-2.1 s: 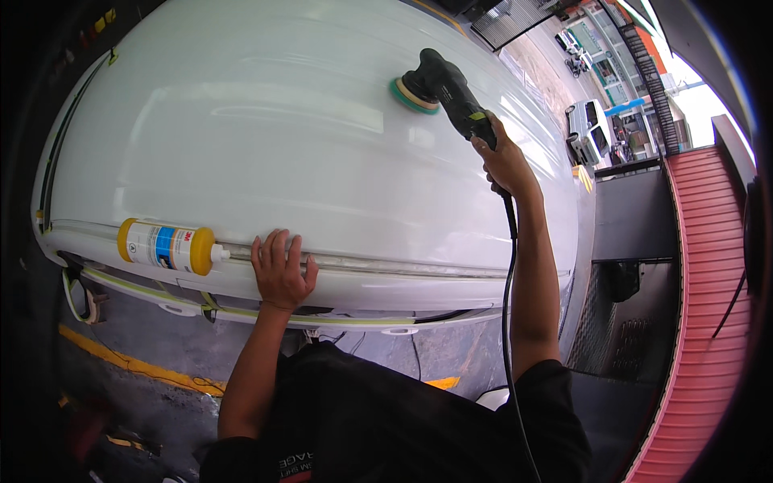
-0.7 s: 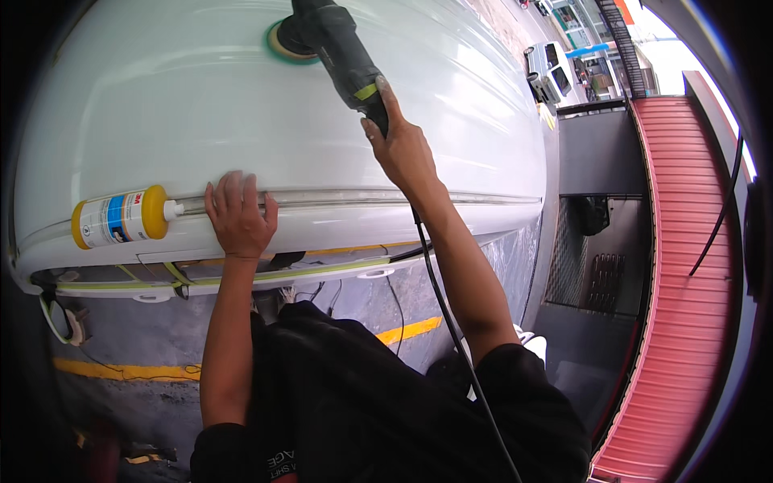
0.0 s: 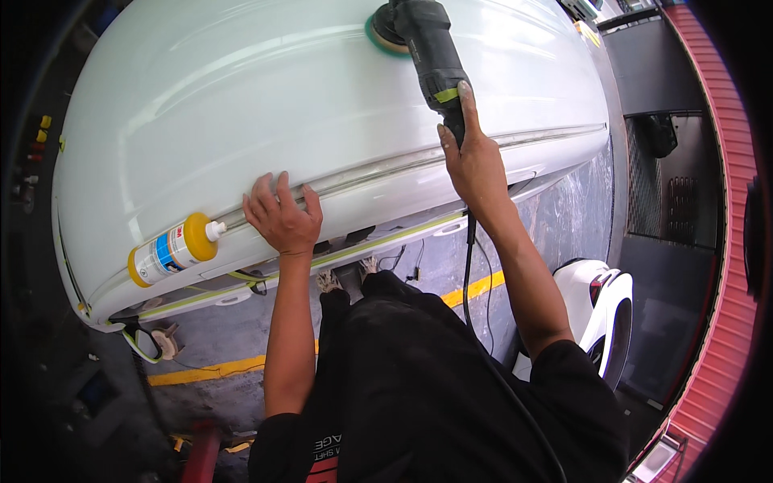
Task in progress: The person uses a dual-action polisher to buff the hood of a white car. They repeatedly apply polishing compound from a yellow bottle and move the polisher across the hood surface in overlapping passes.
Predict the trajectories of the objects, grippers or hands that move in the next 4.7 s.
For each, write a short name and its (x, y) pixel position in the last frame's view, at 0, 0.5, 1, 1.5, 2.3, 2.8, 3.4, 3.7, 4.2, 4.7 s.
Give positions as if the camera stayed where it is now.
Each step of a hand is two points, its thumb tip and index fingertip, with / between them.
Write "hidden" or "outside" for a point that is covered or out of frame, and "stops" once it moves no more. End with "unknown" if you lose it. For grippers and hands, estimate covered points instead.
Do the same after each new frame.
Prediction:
black dual-action polisher with green pad: (434, 56) (270, 110) (423, 128) (186, 183) (329, 137) (463, 114) (337, 131) (233, 135) (346, 83) (224, 123)
left hand: (302, 187)/(284, 174) (251, 113)/(214, 95) (436, 80)/(420, 49) (167, 130)/(152, 111) (306, 77)/(290, 49) (457, 64)/(447, 36) (328, 72)/(311, 45) (222, 79)/(208, 57) (357, 25)/outside (211, 67)/(204, 41)
right hand: (442, 131)/(466, 84) (333, 196)/(318, 143) (428, 217)/(453, 164) (258, 261)/(246, 203) (391, 245)/(389, 184) (495, 209)/(493, 174) (401, 230)/(396, 183) (298, 221)/(295, 170) (357, 177)/(373, 136) (266, 217)/(266, 168)

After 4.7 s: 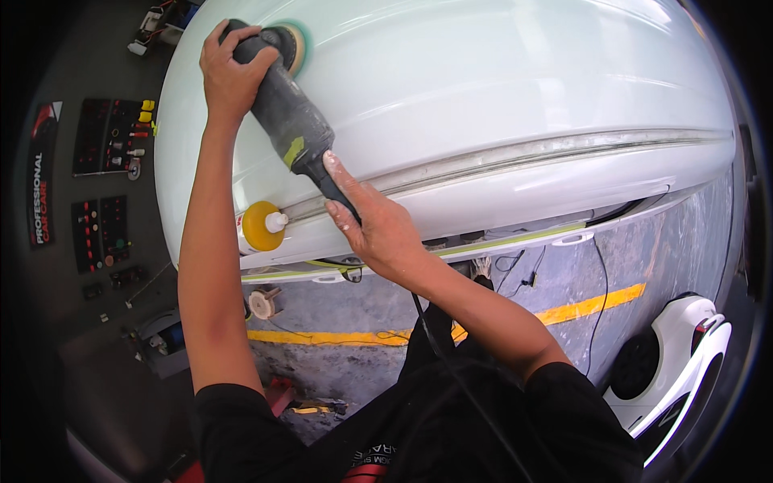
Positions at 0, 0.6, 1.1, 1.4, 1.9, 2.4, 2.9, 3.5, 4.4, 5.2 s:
black dual-action polisher with green pad: (285, 109) (335, 148) (235, 176) (266, 162) (354, 128) (512, 93) (615, 87) (627, 112) (503, 136) (520, 114)
left hand: (268, 53)/(256, 29) (323, 74)/(309, 49) (222, 124)/(212, 106) (251, 103)/(241, 82) (331, 59)/(318, 32) (476, 23)/outside (589, 26)/outside (639, 55)/(624, 20) (509, 64)/(497, 25) (534, 35)/outside
right hand: (333, 212)/(333, 156) (392, 283)/(396, 213) (298, 280)/(287, 218) (334, 289)/(327, 217) (424, 297)/(430, 209) (554, 275)/(570, 191) (639, 246)/(646, 185) (595, 243)/(639, 190) (496, 283)/(523, 216) (483, 270)/(537, 212)

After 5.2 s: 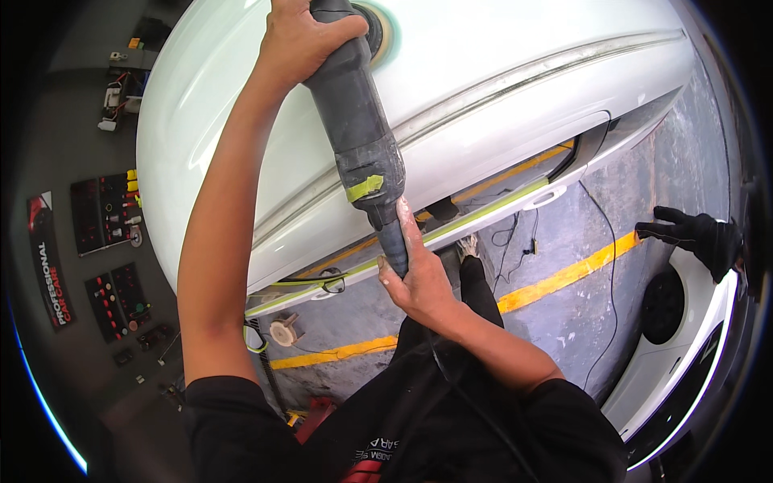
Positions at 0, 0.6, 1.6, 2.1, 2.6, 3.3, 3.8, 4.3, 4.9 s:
black dual-action polisher with green pad: (353, 115) (308, 133) (344, 122) (287, 158) (361, 103) (266, 186) (478, 143) (444, 99) (492, 25)
left hand: (352, 29)/outside (299, 58)/(283, 17) (340, 39)/outside (275, 87)/(257, 47) (365, 19)/outside (244, 112)/(231, 85) (461, 34)/(428, 5) (486, 80)/(470, 52) outside
right hand: (383, 265)/(409, 198) (370, 287)/(377, 213) (385, 269)/(404, 204) (352, 293)/(358, 229) (378, 265)/(410, 197) (345, 320)/(345, 252) (526, 299)/(546, 245) (588, 242)/(591, 175) (601, 151)/(607, 104)

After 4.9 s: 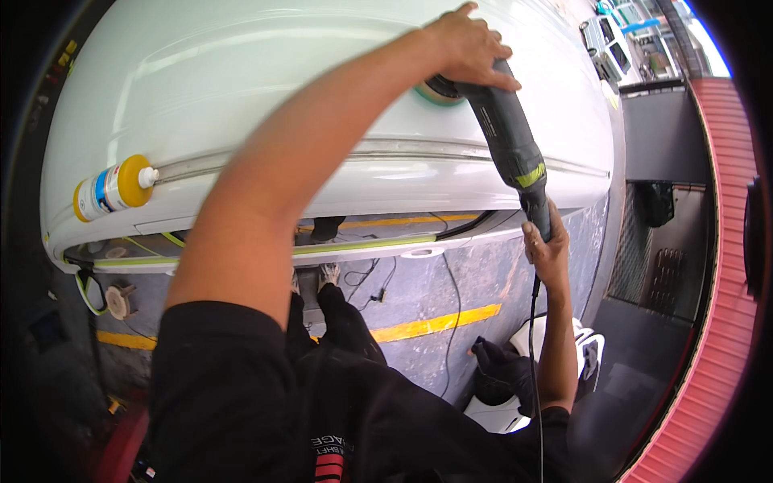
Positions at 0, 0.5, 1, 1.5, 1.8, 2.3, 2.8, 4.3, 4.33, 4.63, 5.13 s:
black dual-action polisher with green pad: (500, 118) (510, 109) (477, 89) (490, 97) (515, 110) (482, 95) (453, 80) (497, 105) (501, 108) (511, 110) (494, 104)
left hand: (498, 87)/(485, 57) (501, 69)/(472, 37) (446, 52)/(415, 12) (461, 64)/(429, 17) (494, 78)/(463, 33) (454, 62)/(423, 16) (410, 47)/(373, 6) (474, 70)/(445, 25) (480, 72)/(451, 27) (491, 75)/(467, 34) (472, 71)/(447, 28)
right hand: (520, 224)/(534, 198) (544, 192)/(553, 179) (525, 162)/(534, 147) (535, 162)/(544, 148) (549, 175)/(558, 162) (528, 162)/(535, 148) (512, 147)/(519, 131) (536, 171)/(545, 157) (539, 172)/(548, 159) (544, 179)/(552, 165) (532, 177)/(540, 161)

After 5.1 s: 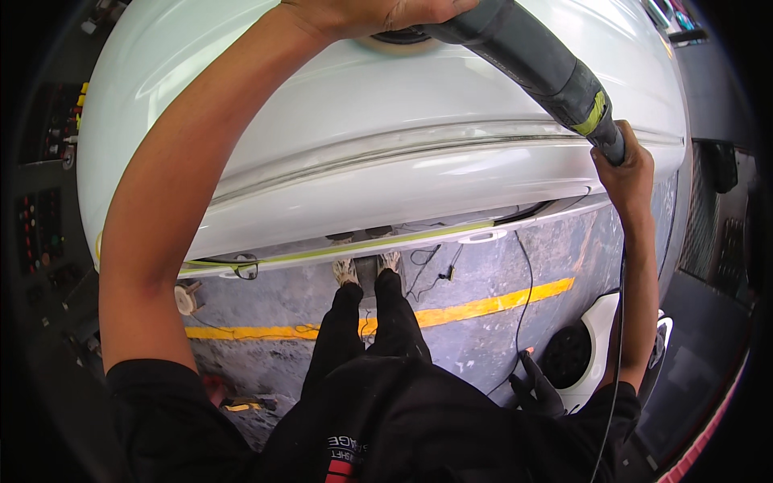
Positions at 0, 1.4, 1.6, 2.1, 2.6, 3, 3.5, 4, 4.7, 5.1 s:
black dual-action polisher with green pad: (522, 51) (445, 33) (325, 73) (412, 65) (216, 129) (315, 98) (396, 74) (233, 189) (464, 52) (128, 148)
left hand: (463, 6)/outside (345, 3)/outside (220, 18)/outside (460, 118)/(419, 101) (234, 171)/(244, 157) (340, 152)/(332, 131) (426, 129)/(398, 108) (271, 228)/(288, 214) (515, 84)/(457, 67) (148, 141)/(174, 129)
right hand: (595, 148)/(604, 126) (566, 131)/(574, 105) (451, 184)/(474, 159) (401, 253)/(434, 232) (296, 289)/(315, 250) (342, 288)/(377, 249) (383, 260)/(424, 231) (346, 370)/(340, 325) (451, 276)/(503, 213) (212, 289)/(187, 227)

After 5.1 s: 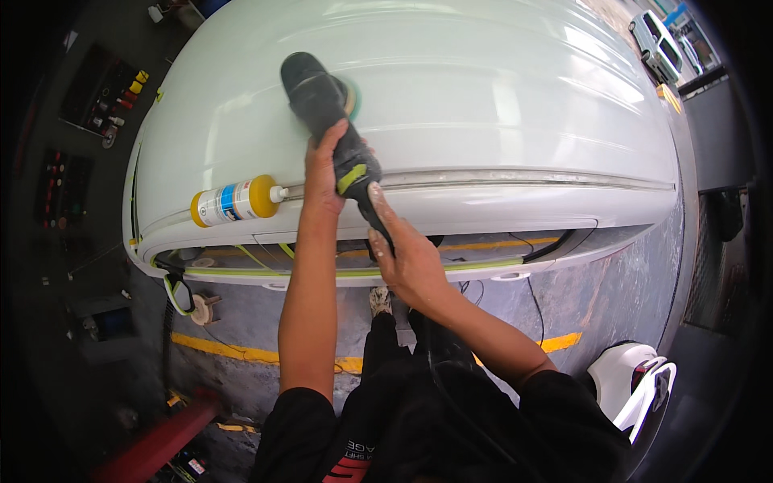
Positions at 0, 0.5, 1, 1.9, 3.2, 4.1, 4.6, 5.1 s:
black dual-action polisher with green pad: (327, 118) (399, 99) (429, 36) (202, 71) (146, 165) (207, 102) (253, 28) outside
left hand: (339, 122)/(345, 125) (419, 102)/(406, 107) (365, 208)/(353, 182) (384, 212)/(366, 190) (390, 204)/(367, 183) (379, 207)/(359, 186) (373, 217)/(356, 194) unknown
right hand: (373, 236)/(378, 185) (443, 215)/(457, 170) (436, 119)/(459, 85) (249, 87)/(246, 62) (182, 149)/(169, 134) (272, 117)/(250, 89) (285, 72)/(278, 43) (387, 37)/(390, 6)

